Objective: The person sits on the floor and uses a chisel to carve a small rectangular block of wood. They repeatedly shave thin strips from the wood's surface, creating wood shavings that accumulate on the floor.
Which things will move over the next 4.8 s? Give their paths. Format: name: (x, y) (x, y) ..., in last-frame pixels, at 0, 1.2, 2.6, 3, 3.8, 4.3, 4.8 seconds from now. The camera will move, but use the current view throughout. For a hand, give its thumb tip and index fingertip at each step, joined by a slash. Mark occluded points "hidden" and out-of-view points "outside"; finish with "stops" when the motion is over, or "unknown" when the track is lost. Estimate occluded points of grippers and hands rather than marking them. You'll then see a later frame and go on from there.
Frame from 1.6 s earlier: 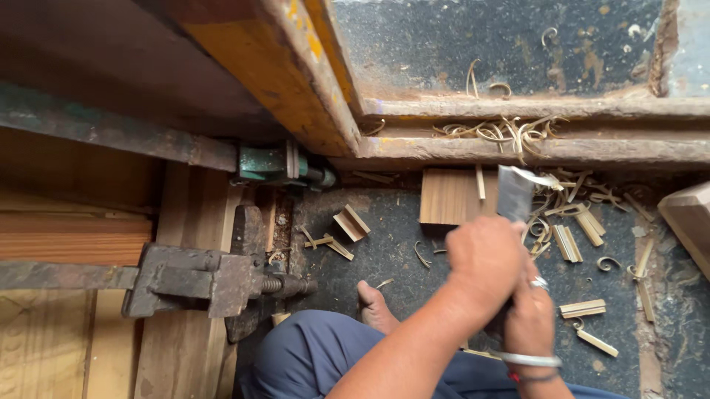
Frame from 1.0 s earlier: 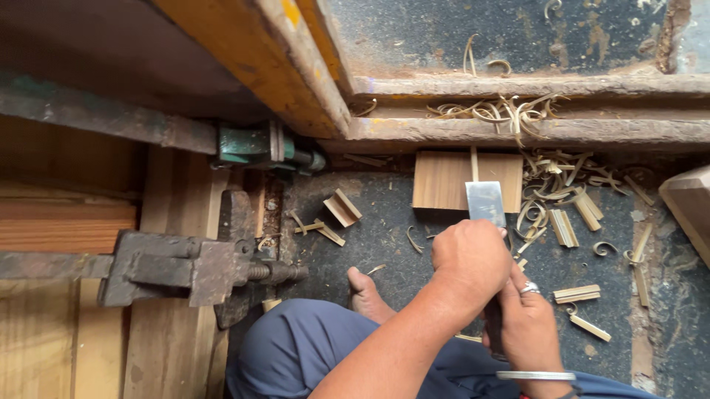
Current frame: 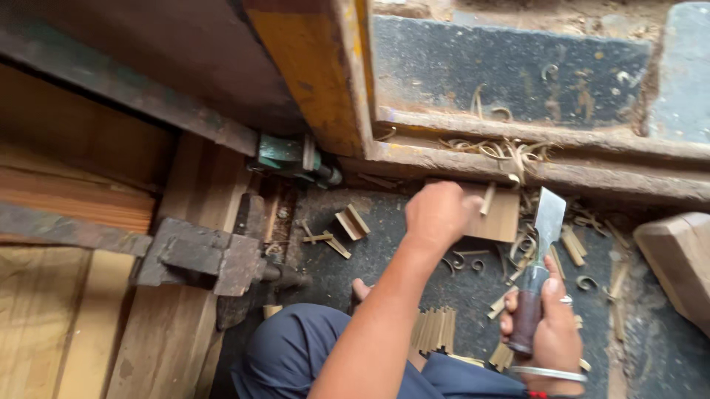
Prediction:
wide chisel with dark handle: (537, 269) (508, 280) (468, 287) (473, 249) (515, 281) (494, 282) (474, 291)
thin wooden peg: (488, 198) (465, 207) (464, 202) (467, 201) (474, 200) (465, 201) (468, 196)
left hand: (484, 202)/(461, 208) (456, 198)/(466, 188) (481, 264)/(463, 274) (484, 228)/(469, 239) (459, 201)/(460, 201) (466, 207)/(457, 208) (484, 268)/(458, 270)
right hand: (554, 279)/(542, 255) (518, 292)/(514, 270) (472, 311)/(471, 287) (472, 266)/(478, 245) (522, 294)/(524, 269) (498, 291)/(501, 271) (470, 310)/(476, 282)

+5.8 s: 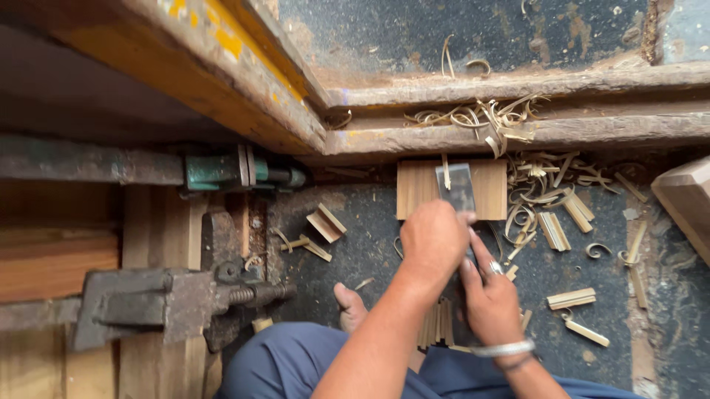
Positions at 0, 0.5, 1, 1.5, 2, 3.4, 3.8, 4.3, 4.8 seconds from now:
wide chisel with dark handle: (465, 235) (475, 241) (468, 256) (463, 224) (542, 260) (467, 238) (513, 235) (524, 253) (473, 271)
left hand: (472, 210)/(451, 223) (485, 214)/(471, 230) (477, 229)/(461, 241) (476, 192)/(456, 206) (463, 173)/(445, 182) (471, 214)/(461, 230) (465, 185)/(443, 193) (462, 170)/(447, 182) (476, 236)/(453, 247)
right hand: (465, 258)/(469, 230) (486, 258)/(479, 225) (474, 271)/(470, 249) (467, 235)/(466, 210) (554, 271)/(553, 243) (476, 260)/(478, 236) (525, 243)/(524, 213) (535, 266)/(538, 238) (477, 284)/(477, 257)

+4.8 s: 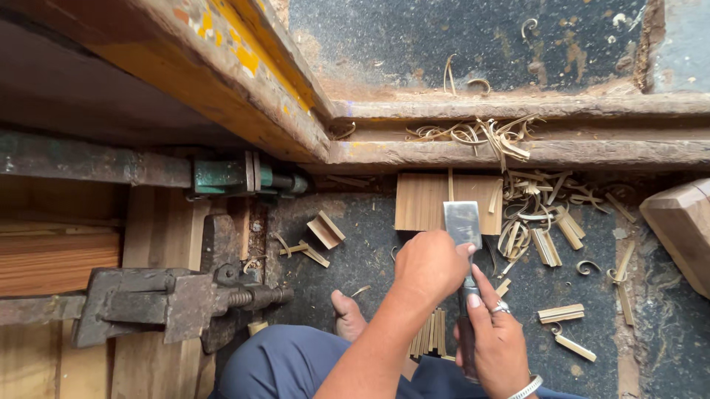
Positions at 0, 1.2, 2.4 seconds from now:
wide chisel with dark handle: (467, 283) (585, 301) outside
thin wooden peg: (450, 186) (459, 174) hidden
left hand: (472, 248)/(448, 258) (470, 179)/(445, 175) (493, 280)/(488, 268)
right hand: (471, 296)/(472, 269) (599, 298)/(594, 277) outside

